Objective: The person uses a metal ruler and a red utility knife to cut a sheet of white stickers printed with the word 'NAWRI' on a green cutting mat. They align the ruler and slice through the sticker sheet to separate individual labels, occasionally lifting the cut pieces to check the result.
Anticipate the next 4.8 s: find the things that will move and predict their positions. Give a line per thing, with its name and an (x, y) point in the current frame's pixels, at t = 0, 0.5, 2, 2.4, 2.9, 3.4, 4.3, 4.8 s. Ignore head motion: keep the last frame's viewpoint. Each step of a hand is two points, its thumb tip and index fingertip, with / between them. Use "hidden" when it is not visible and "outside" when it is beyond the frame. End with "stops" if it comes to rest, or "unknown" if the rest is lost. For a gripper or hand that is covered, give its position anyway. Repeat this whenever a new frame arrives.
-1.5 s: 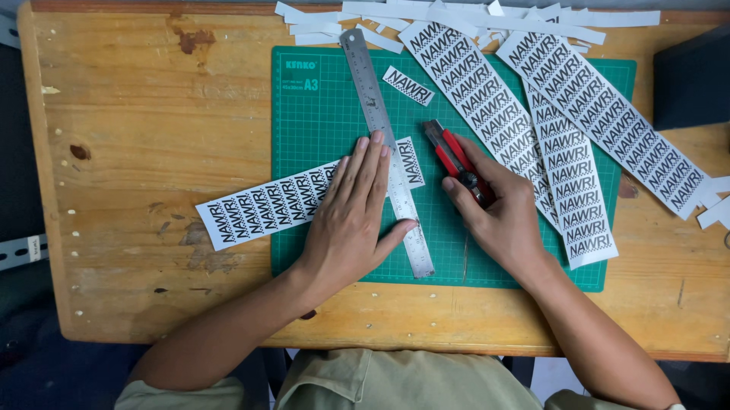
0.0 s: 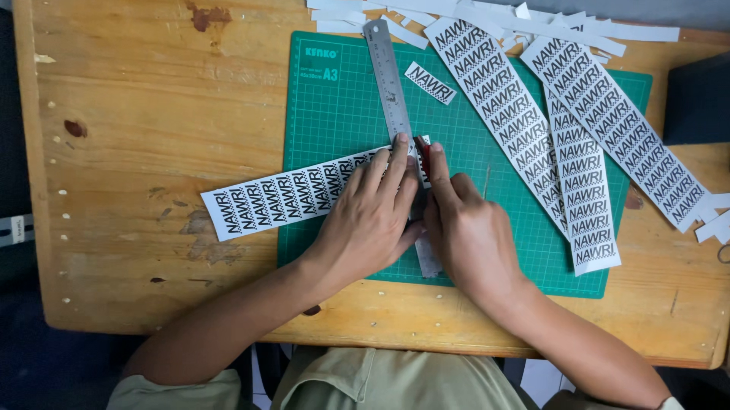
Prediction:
red utility knife: (425, 162) (427, 176) (426, 167) (482, 183) (486, 160) (484, 144) (479, 165) (455, 184)
NAWRI sticker strip: (318, 188) (317, 190) (317, 190) (314, 191) (310, 195) (307, 191) (337, 195) (325, 192)
small NAWRI label: hidden hidden hidden (425, 163) (445, 117) (428, 87) stops
left hand: (421, 228)/(410, 163) (421, 226)/(408, 163) (430, 220)/(411, 160) (431, 221)/(422, 160) (439, 212)/(441, 129) (362, 177)/(373, 121) (405, 210)/(418, 141) (372, 188)/(409, 151)
right hand: (437, 199)/(433, 148) (437, 222)/(432, 162) (440, 199)/(431, 148) (481, 203)/(481, 158) (477, 178)/(477, 131) (480, 166)/(482, 112) (469, 183)/(485, 139) (450, 200)/(461, 154)

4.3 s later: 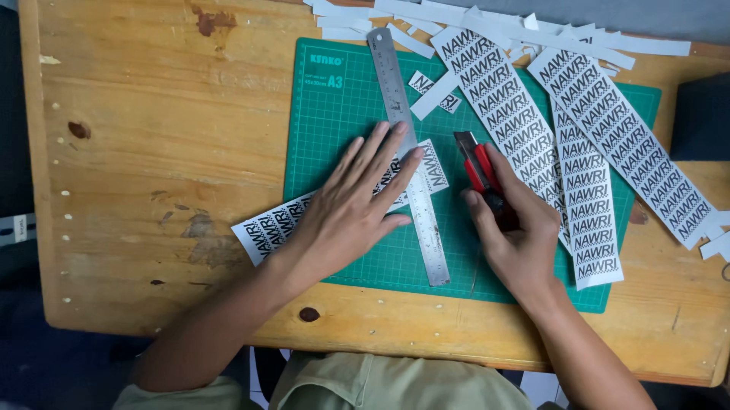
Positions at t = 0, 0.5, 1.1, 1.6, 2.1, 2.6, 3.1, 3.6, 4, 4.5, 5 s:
red utility knife: (484, 177) (459, 195) (461, 194) (461, 195) (473, 186) stops
left hand: (408, 218)/(423, 151) (375, 196)/(414, 161) (422, 224)/(415, 161) (429, 224)/(417, 155) (433, 226)/(415, 153) (434, 223)/(415, 155) (436, 225)/(416, 157) (434, 225)/(416, 161) (438, 227)/(417, 161) (437, 231)/(419, 171) (437, 229)/(419, 170)
right hand: (473, 194)/(490, 151) (454, 211)/(466, 165) (454, 210)/(469, 164) (456, 211)/(468, 166) (465, 202)/(479, 157) stops

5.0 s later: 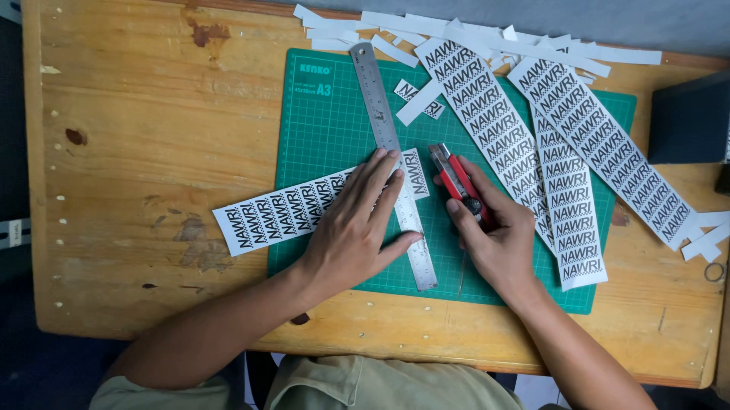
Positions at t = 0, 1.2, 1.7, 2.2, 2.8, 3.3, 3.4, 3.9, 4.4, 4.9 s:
red utility knife: (459, 186) (416, 174) (415, 175) (429, 223) (500, 218) (489, 198) (507, 197) (475, 186) (465, 151) (459, 151)
NAWRI sticker strip: (322, 202) (318, 202) (316, 203) (308, 210) (301, 210) (298, 211) stops
small NAWRI label: hidden hidden hidden (429, 185) (453, 179) (455, 179) (455, 178) (437, 148) (424, 115) (418, 113)
left hand: (424, 232)/(405, 174) (418, 236)/(400, 178) (414, 235)/(395, 187) (418, 230)/(396, 176) (416, 233)/(427, 190) (416, 235)/(433, 188) (418, 238)/(434, 190) (422, 229)/(434, 174) (377, 190)/(381, 135) (423, 209)/(422, 142)
right hand: (451, 202)/(461, 157) (425, 209)/(421, 159) (432, 210)/(420, 160) (440, 257)/(435, 209) (499, 241)/(499, 198) (489, 224)/(487, 182) (508, 223)/(504, 183) (469, 208)/(469, 166) (463, 171)/(461, 125) (458, 174)/(452, 124)

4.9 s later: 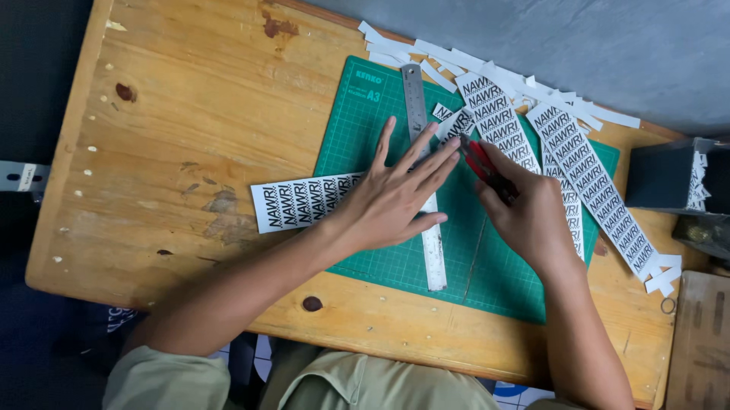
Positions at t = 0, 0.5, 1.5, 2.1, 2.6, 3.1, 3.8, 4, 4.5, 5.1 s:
red utility knife: (487, 169) (482, 195) (471, 197) stops
left hand: (451, 214)/(460, 155) (410, 186)/(430, 132) (421, 226)/(415, 158) (426, 225)/(420, 153) (424, 227)/(419, 153) (425, 228)/(421, 153) (423, 228)/(415, 181) stops
right hand: (482, 189)/(484, 145) (479, 214)/(483, 174) (464, 213)/(478, 177) (466, 213)/(477, 177) (465, 213)/(477, 175) (465, 214)/(479, 175) (464, 213)/(476, 178) (465, 212)/(476, 177) (464, 212)/(476, 175) (461, 217)/(478, 175)

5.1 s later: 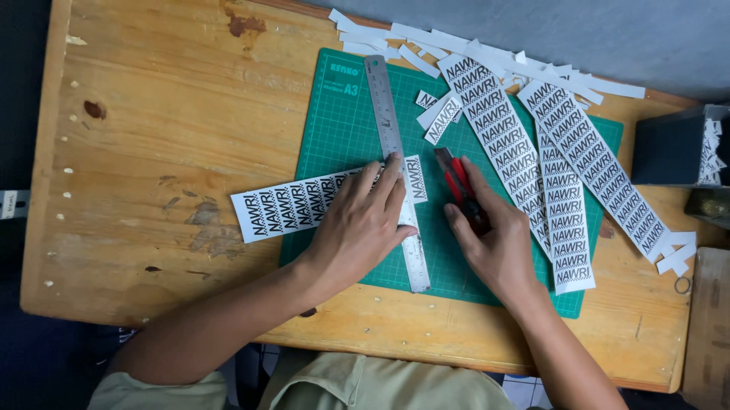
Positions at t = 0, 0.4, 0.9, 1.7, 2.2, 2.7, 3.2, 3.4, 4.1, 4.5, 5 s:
red utility knife: (460, 188) (427, 187) (418, 182) (445, 245) (458, 202) (468, 196) (474, 149) (470, 154) (462, 169) (451, 166) (465, 148)
NAWRI sticker strip: (328, 199) (328, 199) (326, 200) (319, 202) (318, 201) (312, 206) stops
small NAWRI label: hidden hidden hidden (413, 180) (413, 180) (429, 168) (445, 122) (427, 126) (409, 125) (422, 130) (448, 115)
left hand: (414, 231)/(401, 176) (409, 232)/(398, 180) (408, 222)/(396, 188) (414, 230)/(398, 185) (410, 228)/(403, 180) (415, 229)/(428, 165) (426, 214)/(425, 129) (434, 226)/(435, 143) (431, 209)/(411, 146) (441, 224)/(426, 159) (450, 226)/(443, 144)
right hand: (451, 211)/(466, 165) (431, 216)/(431, 166) (428, 213)/(418, 165) (449, 268)/(443, 218) (455, 222)/(446, 184) (459, 214)/(459, 174) (474, 172)/(468, 129) (469, 176)/(465, 130) (461, 185)/(464, 143) (446, 180)/(448, 141) (470, 171)/(474, 128)

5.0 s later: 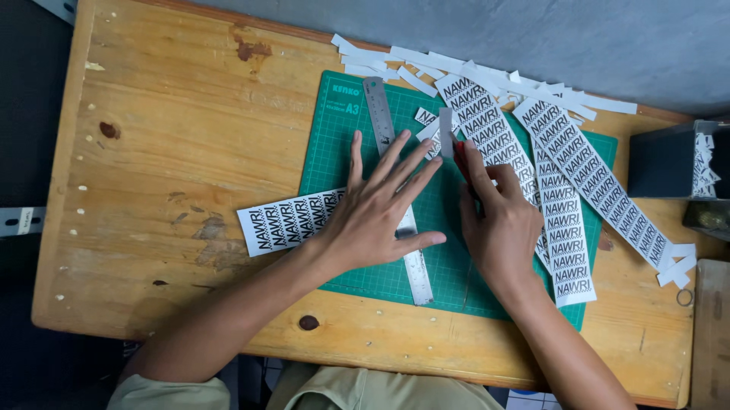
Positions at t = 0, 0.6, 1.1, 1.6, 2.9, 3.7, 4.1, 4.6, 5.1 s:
red utility knife: (463, 163) (448, 171) (463, 191) (445, 197) (436, 201) (435, 200) (435, 200) (427, 207) (421, 204)
metal ruler: (398, 190) (398, 190) (398, 190) (385, 199) stops
small NAWRI label: (446, 132) (426, 145) stops
left hand: (450, 239)/(441, 160) (437, 220)/(422, 185) (418, 215)/(412, 150) (403, 242)/(385, 161) (407, 241)/(387, 158) (402, 246)/(385, 189) (397, 249)/(386, 191) (395, 261)/(384, 193) (395, 260)/(384, 192)
right hand: (469, 185)/(471, 144) (469, 192)/(450, 160) (457, 207)/(466, 169) (438, 213)/(450, 177) (432, 215)/(441, 178) (432, 215)/(439, 181) (432, 213)/(440, 179) (430, 222)/(427, 189) (431, 224)/(418, 193)

